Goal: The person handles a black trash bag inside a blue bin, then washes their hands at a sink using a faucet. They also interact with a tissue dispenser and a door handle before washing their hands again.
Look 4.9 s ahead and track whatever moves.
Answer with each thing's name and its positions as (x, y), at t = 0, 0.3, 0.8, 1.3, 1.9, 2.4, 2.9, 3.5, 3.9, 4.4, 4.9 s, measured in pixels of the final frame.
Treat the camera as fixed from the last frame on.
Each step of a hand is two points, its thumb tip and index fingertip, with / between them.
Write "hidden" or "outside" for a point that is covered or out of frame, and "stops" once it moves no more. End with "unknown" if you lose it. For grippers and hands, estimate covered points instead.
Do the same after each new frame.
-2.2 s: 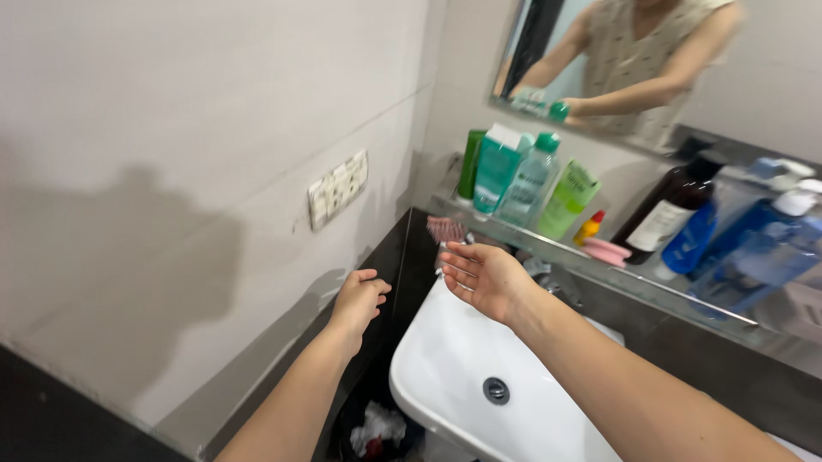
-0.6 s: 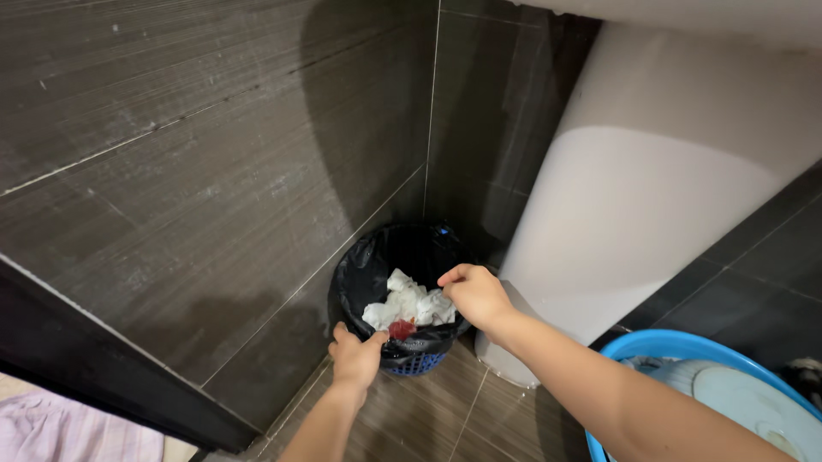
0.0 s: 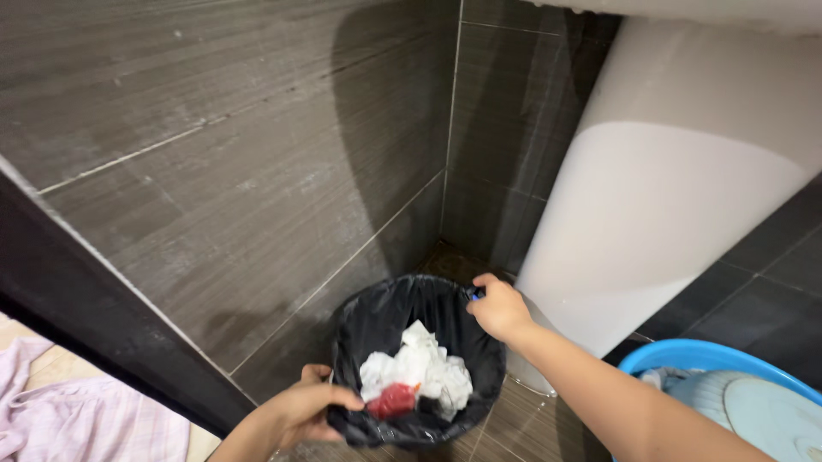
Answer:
black trash bag: (417, 359) (415, 362) (414, 355) (406, 348) (402, 350) (400, 350) (403, 347) (418, 349) (432, 361) (440, 365) (438, 367)
blue plastic basket bin: (417, 379) (413, 379) (400, 365) stops
left hand: (360, 397)/(332, 370) (310, 372)/(316, 382) (324, 356)/(327, 355) (320, 349)/(328, 369) (320, 340)/(326, 343) (315, 314)/(327, 330) (328, 325)/(329, 331) (340, 339)/(332, 349) (353, 336)/(348, 346) (366, 323)/(365, 327) (367, 321)/(368, 325)
right hand: (472, 306)/(478, 281) (497, 320)/(497, 318) (505, 331)/(501, 335) (478, 324)/(491, 332) (466, 295)/(467, 321) (462, 302)/(457, 319) (456, 299)/(455, 287) (440, 282)/(443, 282) (432, 270)/(447, 272) (435, 276)/(434, 272) (416, 285)/(420, 272)

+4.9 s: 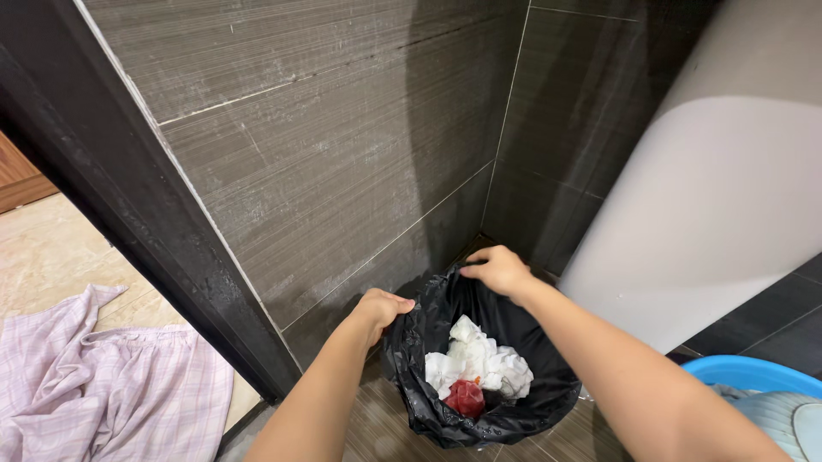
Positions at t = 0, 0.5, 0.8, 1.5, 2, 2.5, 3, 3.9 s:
black trash bag: (480, 357) (482, 358) (489, 361) (489, 359) (484, 356) (467, 345) (463, 336) (435, 314)
left hand: (413, 303)/(412, 307) (415, 306)/(416, 309) (421, 304)/(412, 310) (425, 302)/(407, 320) (432, 310)/(397, 302) (400, 307)/(359, 286) (387, 347)/(370, 326) (389, 317)/(339, 288)
right hand: (465, 272)/(469, 261) (453, 273)/(448, 277) (444, 289)/(448, 282) (436, 287)/(426, 266) (464, 283)/(452, 274) (509, 300)/(496, 260) (522, 301)/(530, 268) (506, 327)/(518, 284)

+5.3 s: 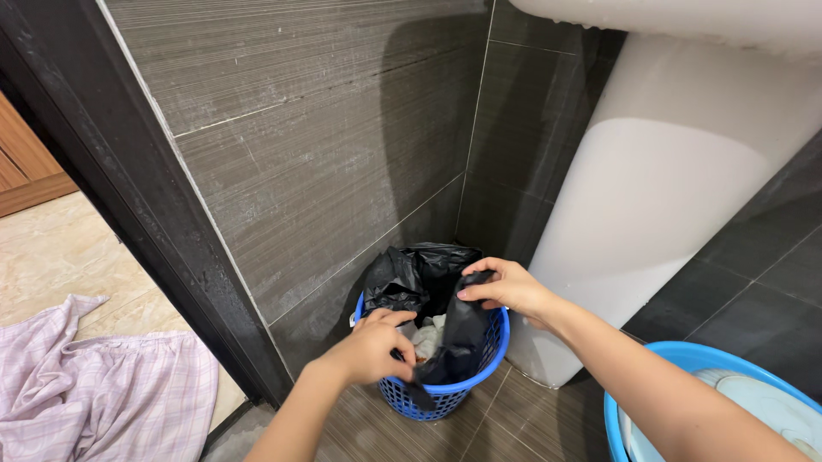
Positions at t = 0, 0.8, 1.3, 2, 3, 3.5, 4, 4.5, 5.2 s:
black trash bag: (428, 308) (427, 310) (420, 313) (435, 328) (427, 341) (428, 333) stops
left hand: (405, 381)/(409, 368) (390, 281)/(374, 268) (426, 285)/(421, 266) (445, 348)/(453, 286) (418, 293)/(421, 304) (424, 299)/(436, 283) (407, 291)/(414, 288) (393, 301)/(391, 298) (383, 306)/(379, 301)
right hand: (464, 295)/(465, 276) (483, 273)/(483, 279) (441, 276)/(441, 272) (428, 304)/(419, 285) (451, 325)/(439, 310) (450, 313)/(446, 286) (454, 304)/(447, 295) (470, 323)/(472, 322) (492, 336)/(507, 337)

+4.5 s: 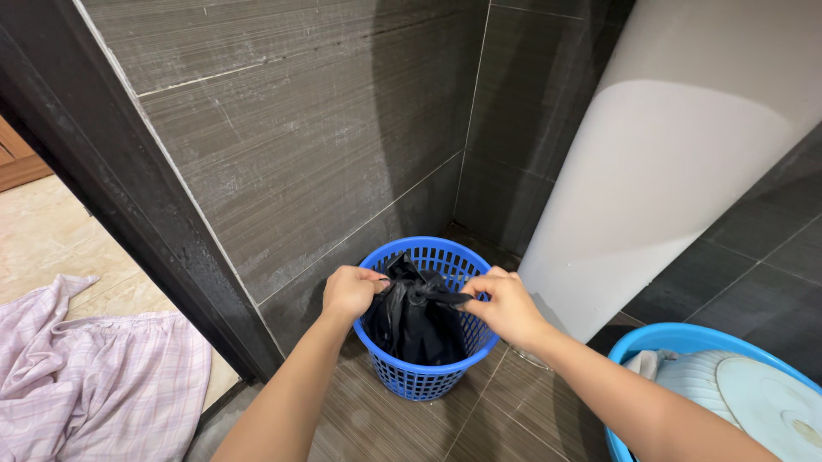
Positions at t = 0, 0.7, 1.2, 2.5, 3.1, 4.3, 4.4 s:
black trash bag: (417, 314) (419, 316) (417, 319) (423, 322) (422, 325) (436, 312) (436, 312)
left hand: (384, 285)/(382, 281) (373, 289)/(369, 284) (389, 302)/(382, 291) (388, 325)/(396, 292) (377, 316)/(390, 313) (356, 200)/(372, 204) (350, 158)/(372, 165)
right hand: (463, 307)/(465, 306) (485, 320)/(500, 321) (461, 328)/(458, 305) (460, 342)/(460, 311) (476, 317)/(474, 313) (455, 147)/(432, 159) (482, 58)/(443, 86)

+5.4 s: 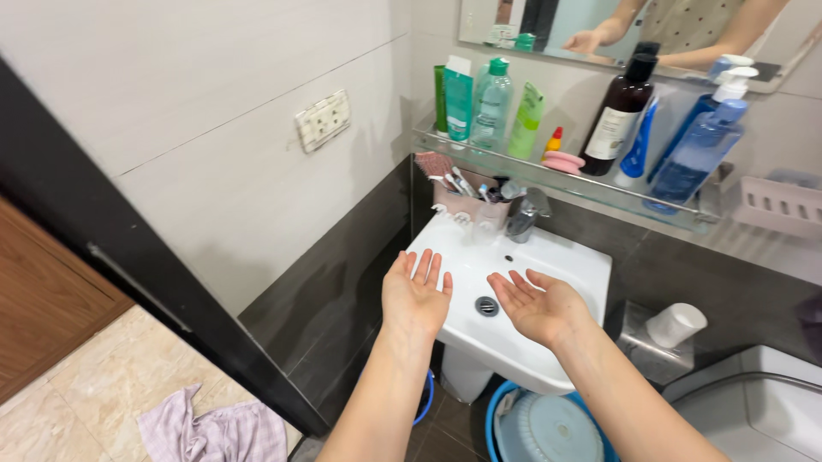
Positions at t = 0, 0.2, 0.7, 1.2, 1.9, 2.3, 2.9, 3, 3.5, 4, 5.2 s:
chrome faucet lever: (537, 203) (537, 203) (537, 203) (537, 203) (537, 203) (537, 203) (557, 219) (556, 219) (554, 223) (553, 225) (537, 221)
left hand: (402, 256)/(415, 250) (422, 262)/(433, 257) (490, 272)/(493, 270) (542, 268)/(548, 267) (535, 272)/(538, 264) (499, 278)/(502, 274) (512, 270)/(519, 275) (513, 271)/(518, 275) (509, 264)/(516, 269) (513, 269)/(520, 265) (524, 275)/(521, 289)
right hand: (529, 274)/(510, 273) (548, 289)/(530, 288) (590, 306)/(577, 303) (641, 322)/(607, 313) (661, 311)/(628, 310) (576, 235)/(562, 244) (561, 240)/(552, 243) (561, 239)/(551, 243) (565, 239)/(554, 242) (564, 240)/(553, 244) (508, 277)/(495, 283)

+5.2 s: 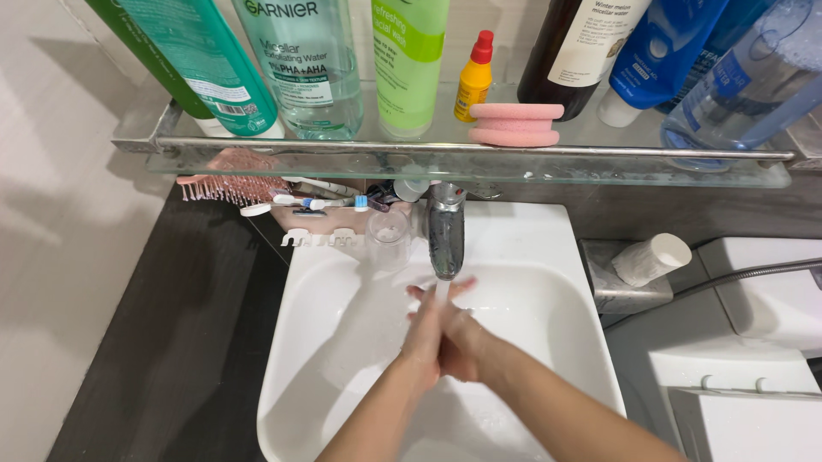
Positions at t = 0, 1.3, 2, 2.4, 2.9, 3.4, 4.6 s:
left hand: (456, 286)/(455, 293) (420, 284)/(435, 301) (432, 295)/(441, 304) (458, 307)/(470, 308) (428, 311)/(438, 307) (446, 337)/(446, 314) (463, 372)/(462, 360)
right hand: (430, 288)/(413, 298) (443, 297)/(420, 310) (440, 297)/(416, 313) (449, 319)/(428, 322) (425, 312)/(426, 326) (468, 354)/(457, 307) (490, 298)/(494, 306)

